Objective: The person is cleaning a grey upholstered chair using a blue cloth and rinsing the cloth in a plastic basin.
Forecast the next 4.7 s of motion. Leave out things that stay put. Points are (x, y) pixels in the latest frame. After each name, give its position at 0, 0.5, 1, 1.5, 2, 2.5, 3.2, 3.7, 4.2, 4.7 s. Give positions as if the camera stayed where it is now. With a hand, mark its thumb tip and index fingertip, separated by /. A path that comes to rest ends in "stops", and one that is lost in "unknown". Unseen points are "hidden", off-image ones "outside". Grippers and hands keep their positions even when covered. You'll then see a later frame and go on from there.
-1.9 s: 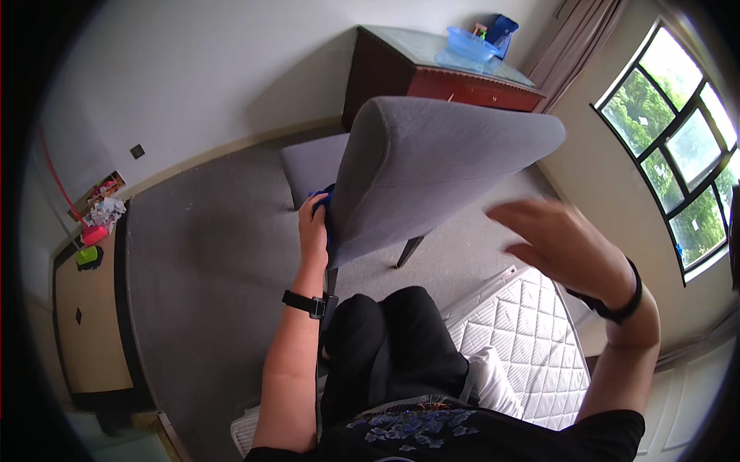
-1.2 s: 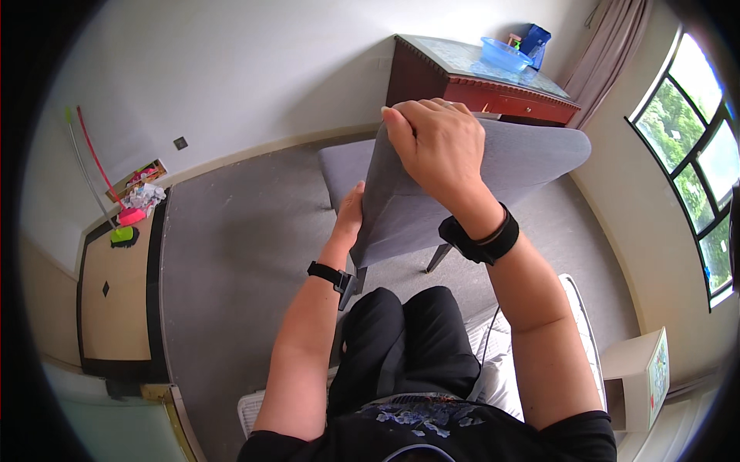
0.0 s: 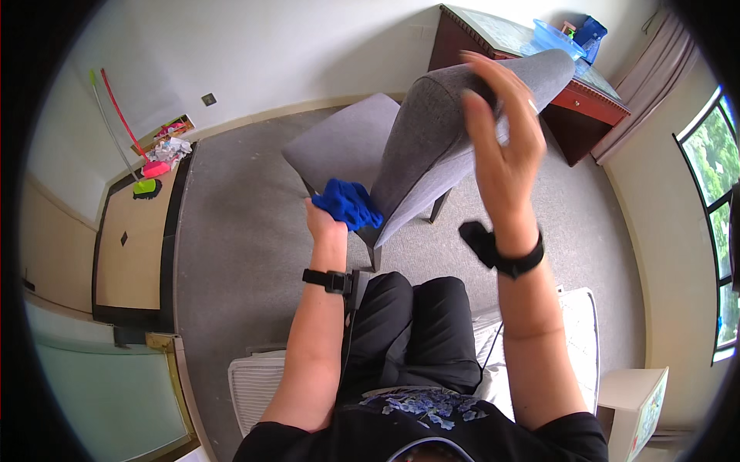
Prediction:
grey upholstered chair: (405, 162) (416, 153) (463, 171) (480, 194) (470, 207) (471, 195) (471, 187) (474, 190) (473, 188) (463, 191)
blue cloth: (348, 204) (375, 189) (468, 209) (446, 235) (406, 246) (412, 236) (451, 268) (412, 221) (447, 247) (471, 265)
left hand: (313, 193)/(328, 188) (387, 182)/(390, 174) (484, 231)/(471, 199) (440, 245)/(444, 220) (417, 274)/(426, 251) (418, 266)/(430, 242) (440, 279)/(450, 276) (417, 243)/(419, 235) (440, 270)/(454, 268) (472, 292)/(486, 290)
right hand: (474, 104)/(484, 77) (416, 188)/(476, 159) (550, 201)/(555, 178) (587, 233)/(581, 212) (524, 232)/(549, 226) (530, 206)/(550, 198) (529, 207)/(550, 201) (526, 206)/(546, 202) (531, 217)/(546, 209) (487, 267)/(482, 264)

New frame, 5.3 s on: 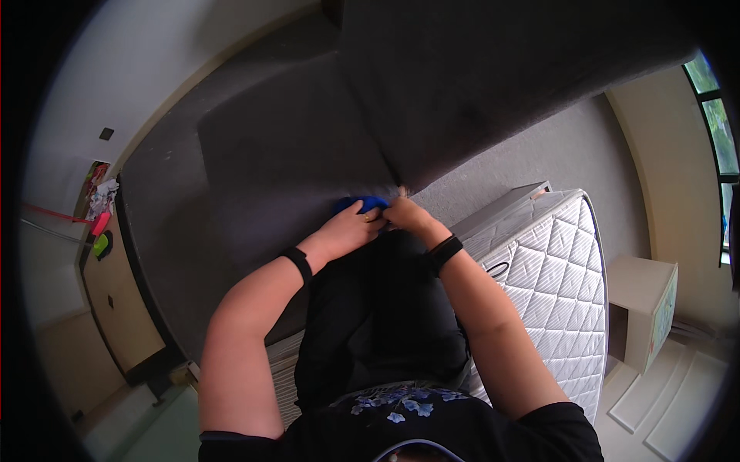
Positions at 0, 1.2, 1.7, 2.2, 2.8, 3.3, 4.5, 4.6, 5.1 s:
blue cloth: (364, 206) (394, 176) (355, 134) (374, 138) (340, 66) (331, 68) (259, 99) (293, 91) (297, 92)
left hand: (372, 236)/(382, 231) (405, 196)/(408, 173) (373, 156)/(372, 128) (379, 163)/(392, 144) (352, 80)/(353, 58) (342, 84)/(341, 67) (272, 110)/(264, 97) (305, 109)/(298, 89) (316, 109)/(310, 87)
right hand: (390, 218)/(392, 219) (411, 206)/(403, 204) (370, 199)/(368, 192) (360, 197)/(358, 195) (340, 172)/(338, 149) (337, 174)/(337, 152) (315, 182)/(314, 158) stops

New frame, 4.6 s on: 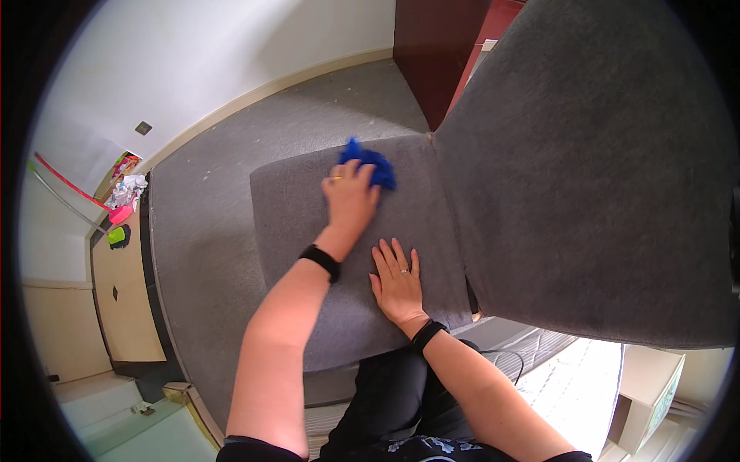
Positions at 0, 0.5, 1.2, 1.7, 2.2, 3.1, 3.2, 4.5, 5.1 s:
blue cloth: (368, 165) (371, 167) (390, 196) (385, 197) (293, 220) (425, 216) (433, 232) (414, 301) (398, 273)
left hand: (377, 189)/(374, 165) (389, 192)/(387, 165) (409, 217)/(414, 186) (397, 223)/(397, 197) (311, 242)/(302, 219) (437, 242)/(449, 216) (443, 263)/(456, 239) (414, 333)/(432, 316) (418, 301)/(424, 280)
right hand: (376, 277)/(381, 250) (377, 276)/(381, 249) (395, 276)/(396, 252) (437, 273)/(445, 246) unknown

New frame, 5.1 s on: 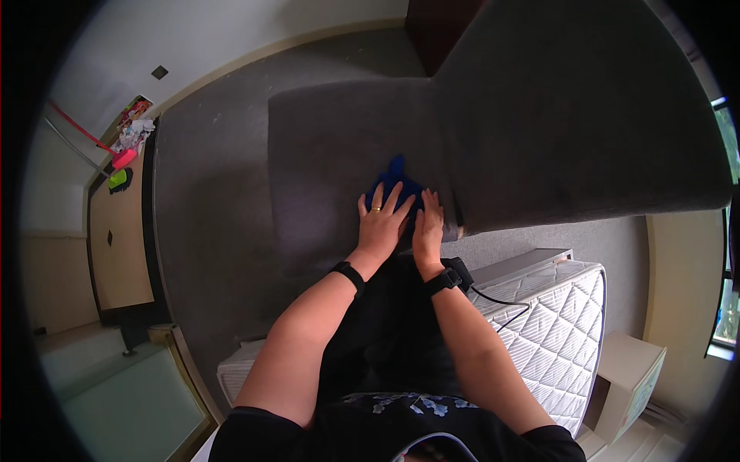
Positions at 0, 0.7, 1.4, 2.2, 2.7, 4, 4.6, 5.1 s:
blue cloth: (393, 188) (314, 200) (320, 166) (367, 138) (286, 143) (404, 88) (361, 94) (291, 104)
left hand: (409, 218)/(417, 196) (334, 212)/(326, 192) (338, 178)/(333, 161) (382, 152)/(380, 134) (298, 141)/(288, 130) (418, 89)/(417, 76) (369, 82)/(357, 89) (295, 91)/(285, 101)
right hand: (424, 212)/(429, 192) (407, 218)/(422, 193) (408, 220)/(421, 195) (409, 223)/(422, 196) (352, 193)/(357, 164) unknown

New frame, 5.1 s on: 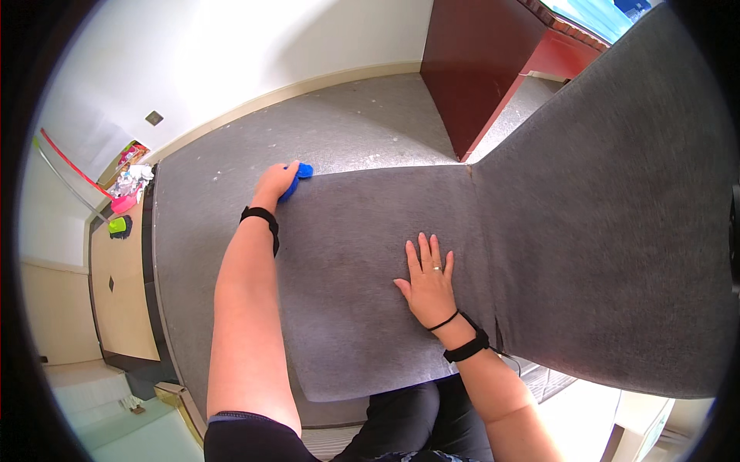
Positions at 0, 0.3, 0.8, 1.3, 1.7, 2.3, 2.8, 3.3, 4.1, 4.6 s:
blue cloth: (296, 178) (283, 187) (296, 269) (309, 348) (304, 285) (301, 237) (338, 300) (318, 185) (314, 310) (306, 267)
left hand: (300, 163)/(289, 172) (282, 179)/(272, 190) (294, 270)/(293, 274) (332, 359)/(305, 347) (330, 288)/(311, 267) (325, 253)/(309, 231) (366, 322)/(365, 297) (339, 191)/(328, 169) (338, 333)/(327, 310) (307, 269)/(283, 253)

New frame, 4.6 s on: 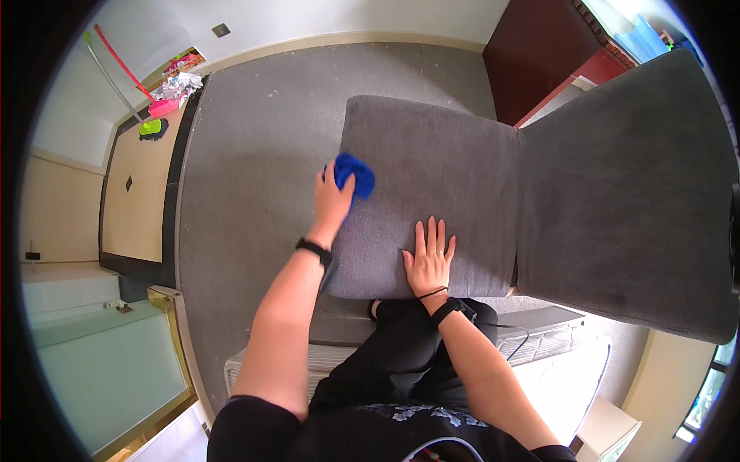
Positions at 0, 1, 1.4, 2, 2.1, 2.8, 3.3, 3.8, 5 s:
blue cloth: (355, 176) (341, 263) (339, 257) (328, 229) (358, 229) (341, 184) (358, 230) (347, 222) (457, 262)
left hand: (356, 177)/(336, 160) (348, 268)/(330, 258) (346, 257)/(328, 249) (353, 243)/(340, 222) (376, 250)/(373, 225) (359, 190)/(354, 171) (383, 248)/(378, 225) (365, 232)/(362, 214) (451, 253)/(465, 250)
right hand: (409, 253)/(425, 223) (421, 261)/(431, 230) (420, 284)/(435, 240) (403, 263)/(420, 224) (409, 265)/(423, 228) (428, 265)/(441, 238) (427, 265)/(441, 238) (433, 273)/(443, 246) (485, 281)/(500, 261)

